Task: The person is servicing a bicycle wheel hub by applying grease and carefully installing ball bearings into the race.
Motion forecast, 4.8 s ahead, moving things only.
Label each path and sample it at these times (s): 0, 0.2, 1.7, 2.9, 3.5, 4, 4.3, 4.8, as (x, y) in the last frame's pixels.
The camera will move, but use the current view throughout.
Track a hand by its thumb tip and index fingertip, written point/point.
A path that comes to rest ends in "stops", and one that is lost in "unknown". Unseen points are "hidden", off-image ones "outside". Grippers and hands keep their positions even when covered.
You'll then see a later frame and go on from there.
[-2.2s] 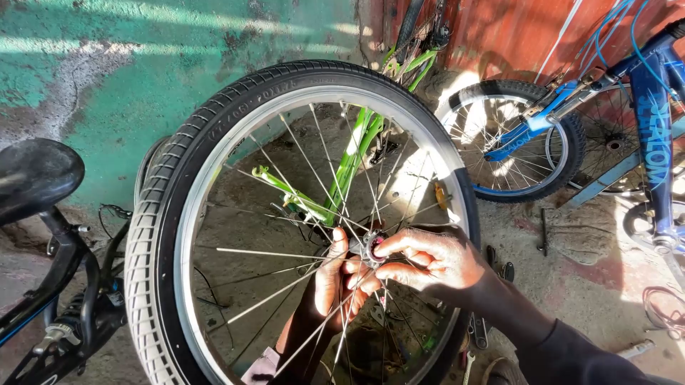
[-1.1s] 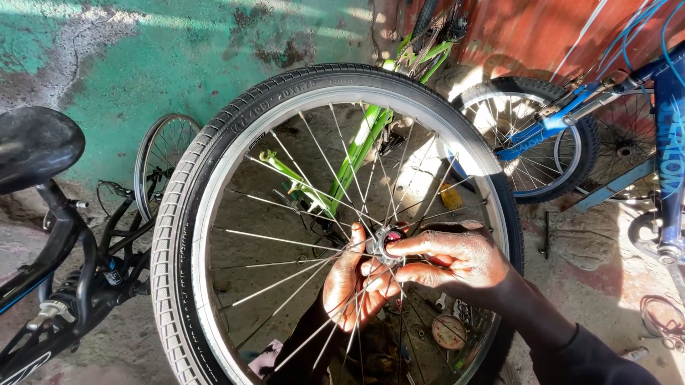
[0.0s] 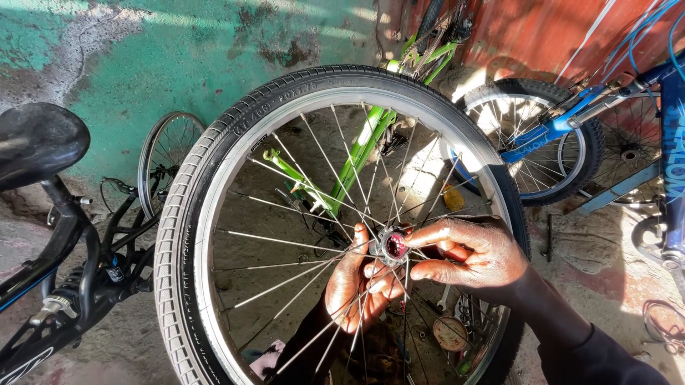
left hand: (354, 228)/(378, 249) (356, 228)/(394, 236) (353, 228)/(371, 256) (356, 230)/(393, 245) (356, 228)/(390, 247) (357, 230)/(393, 243) (358, 230)/(388, 248) (359, 229)/(407, 237)
right hand: (420, 279)/(412, 244) (420, 279)/(408, 242) (421, 286)/(415, 253) (423, 288)/(413, 260) (426, 284)/(415, 252) stops

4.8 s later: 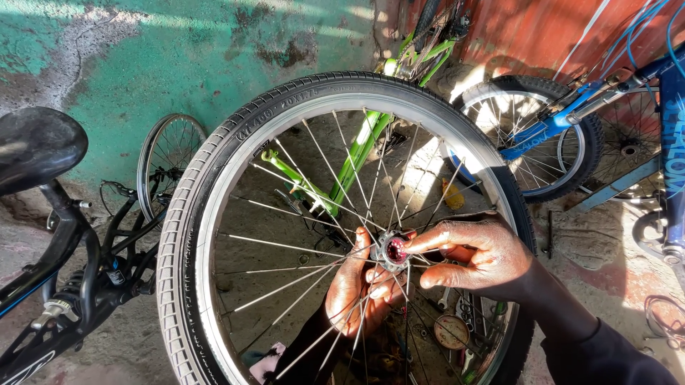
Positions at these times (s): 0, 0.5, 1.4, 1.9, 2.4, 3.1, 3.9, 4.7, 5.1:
left hand: (358, 228)/(406, 236) (354, 230)/(373, 262) (352, 232)/(373, 246) (349, 230)/(378, 251) (354, 233)/(369, 236) (359, 237)/(381, 243) (358, 238)/(379, 241) (357, 235)/(393, 242) (353, 230)/(391, 235)
right hand: (428, 287)/(413, 249) (441, 261)/(427, 223) (448, 226)/(430, 215) (434, 239)/(420, 225) (427, 248)/(416, 245) (403, 264)/(400, 250) (409, 276)/(408, 255) (410, 278)/(401, 257) (412, 277)/(401, 255)

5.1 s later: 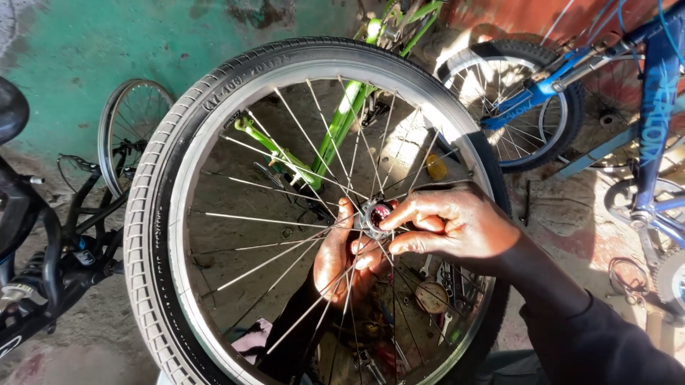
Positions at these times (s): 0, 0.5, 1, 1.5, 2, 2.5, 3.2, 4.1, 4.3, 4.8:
bicycle wheel with black tire and silver rim: (330, 212) (337, 215) (341, 217) (342, 218) (343, 219) (341, 217) (346, 215) (352, 204) stops
left hand: (339, 204)/(379, 208) (338, 203)/(361, 230) (343, 204)/(394, 207) (339, 206)/(386, 206) (342, 206)/(385, 211) (342, 205)/(394, 209) (343, 206)/(399, 207) (343, 214)/(393, 238) (344, 213)/(400, 227) (348, 219)/(376, 220)
right hand: (401, 250)/(390, 227) (407, 252)/(400, 218) (406, 263)/(385, 226) (414, 261)/(399, 218) (405, 265)/(387, 226) (414, 272)/(394, 233) (414, 276)/(400, 244) (421, 285)/(396, 247) (420, 287)/(399, 252) (409, 277)/(390, 243)

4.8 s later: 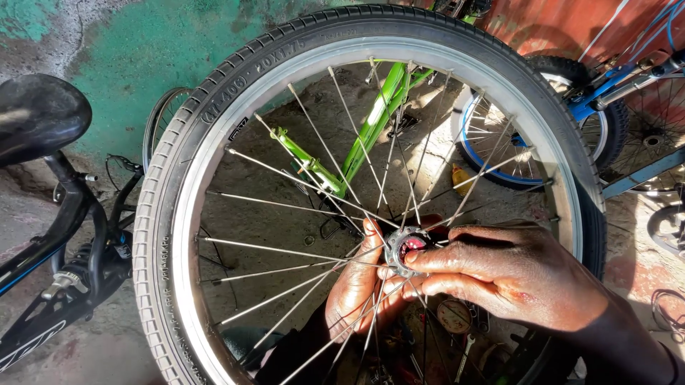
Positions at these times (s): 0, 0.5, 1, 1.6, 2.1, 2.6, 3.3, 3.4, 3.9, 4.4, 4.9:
bicycle wheel with black tire and silver rim: (375, 220) (379, 225) (379, 227) (378, 226) (368, 224) (363, 225) (364, 221) (370, 220) (367, 221) (374, 212) (438, 209)
left hand: (373, 233)/(401, 235) (366, 222)/(410, 235) (366, 226)/(410, 241) (362, 220)/(400, 246) (360, 216)/(391, 248) (356, 214)/(391, 240) (356, 220)/(403, 244) (359, 225)/(417, 230) (361, 212)/(388, 249) (387, 219)/(394, 221) (323, 203)/(319, 184)
right hand: (434, 294)/(417, 259) (436, 297)/(415, 245) (437, 299)/(410, 257) (444, 292)/(432, 245) (440, 292)/(418, 246) (431, 296)/(405, 246) (443, 286)/(429, 242) (445, 285)/(435, 240) (424, 302)/(438, 240) (429, 225)/(434, 223) (447, 200)/(476, 203)

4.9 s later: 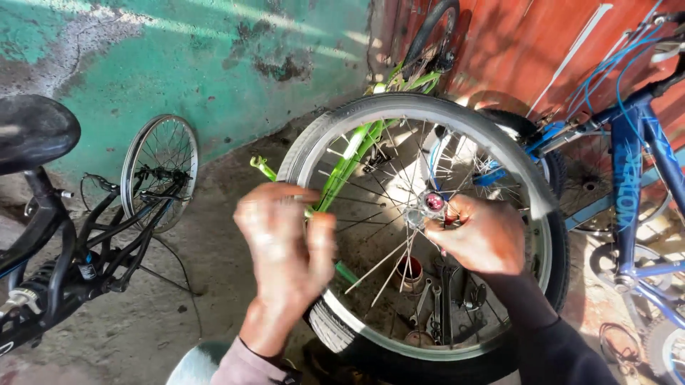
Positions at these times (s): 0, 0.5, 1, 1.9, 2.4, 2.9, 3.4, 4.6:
bicycle wheel with black tire and silver rim: (421, 230) (421, 216) (407, 207) (389, 212) (391, 212) stops
left hand: (331, 214)/(326, 199) (402, 251)/(384, 236) (396, 251)/(379, 237) (394, 248)/(374, 233) (397, 250)/(375, 233) (395, 248)/(373, 236) (395, 247)/(372, 233) (396, 253)/(377, 238)
right hand: (429, 222)/(453, 226) (420, 249)/(444, 232) (416, 265)/(433, 234) (429, 256)/(404, 225) (426, 264)/(400, 228) (421, 264)/(393, 234) (422, 268)/(392, 232) (426, 268)/(402, 230)

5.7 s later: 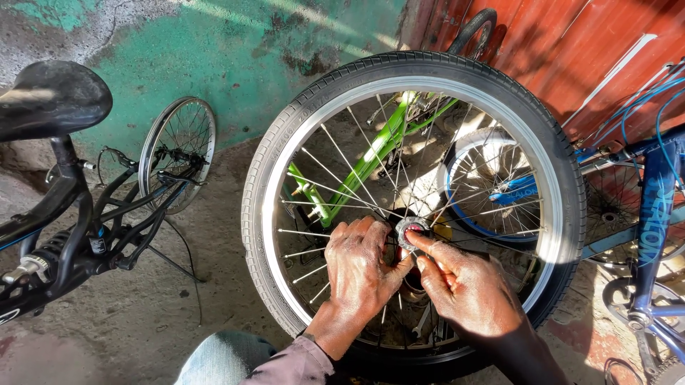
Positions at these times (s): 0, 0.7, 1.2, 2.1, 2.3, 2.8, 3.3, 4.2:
bicycle wheel with black tire and silver rim: (413, 216) (403, 222) (408, 222) (411, 224) (414, 227) (418, 227) (413, 223) (407, 230)
right hand: (426, 269)/(412, 241) (425, 268)/(410, 235) (429, 267)/(413, 239) (452, 264)/(436, 243) (447, 265)/(435, 247) (425, 283)/(408, 241) (430, 280)/(408, 243) (433, 272)/(415, 237)

